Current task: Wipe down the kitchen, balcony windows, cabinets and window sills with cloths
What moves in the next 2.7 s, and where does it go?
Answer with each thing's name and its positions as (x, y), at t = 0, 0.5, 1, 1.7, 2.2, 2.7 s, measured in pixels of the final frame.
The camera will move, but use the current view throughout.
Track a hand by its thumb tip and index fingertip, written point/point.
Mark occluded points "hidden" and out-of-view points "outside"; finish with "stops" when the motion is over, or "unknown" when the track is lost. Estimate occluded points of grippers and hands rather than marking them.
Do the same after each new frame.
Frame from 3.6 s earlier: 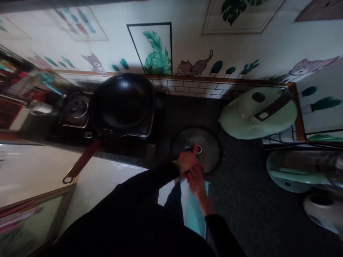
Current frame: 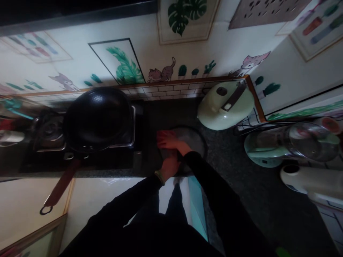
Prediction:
red-pink cleaning cloth: (165, 138) (196, 146) (187, 173) (192, 159) (171, 133) (200, 146)
left hand: (178, 162)/(176, 150) (179, 161)/(175, 149) (178, 149)/(181, 156) (184, 154)/(182, 153) (181, 156)/(181, 152) (181, 155)/(180, 151)
right hand: (165, 141)/(162, 143) (195, 149)/(192, 141) (189, 171)/(185, 163) (188, 167)/(189, 158) (173, 137)/(169, 138) (200, 148)/(195, 142)

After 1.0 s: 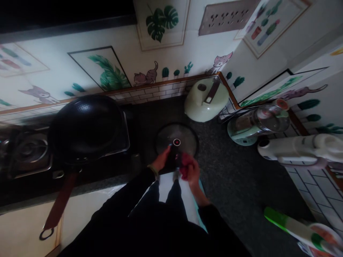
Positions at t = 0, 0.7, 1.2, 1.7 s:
red-pink cleaning cloth: (185, 165) (188, 152) (163, 132) (191, 139)
left hand: (173, 145)/(177, 152) (179, 149)/(178, 148) (177, 151)/(176, 148) (176, 151)/(175, 147)
right hand: (186, 163)/(182, 157) (185, 160)/(185, 151) (166, 136)/(162, 137) (192, 141)/(187, 136)

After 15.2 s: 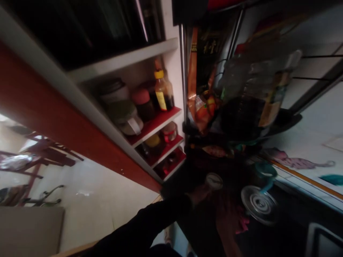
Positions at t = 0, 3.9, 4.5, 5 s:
red-pink cleaning cloth: (240, 221) (191, 158) hidden hidden
right hand: (220, 208)/(220, 195) (191, 160)/(186, 153) (211, 170)/(204, 161) (212, 165)/(209, 155)

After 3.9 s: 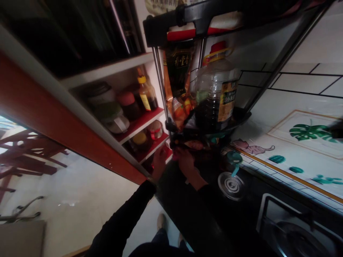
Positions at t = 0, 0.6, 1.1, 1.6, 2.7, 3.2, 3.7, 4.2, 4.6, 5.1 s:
red-pink cleaning cloth: (176, 153) hidden hidden (222, 151) (245, 115) (225, 133) (184, 140) (158, 137) (142, 125) (143, 122)
right hand: (176, 155)/(172, 150) (194, 163)/(187, 155) (194, 158)/(191, 150) (228, 142)/(226, 139) (248, 118)/(246, 112) (225, 137)/(225, 129) (181, 143)/(181, 132) (161, 135)/(156, 126) (142, 124)/(141, 122) (138, 124)/(136, 125)

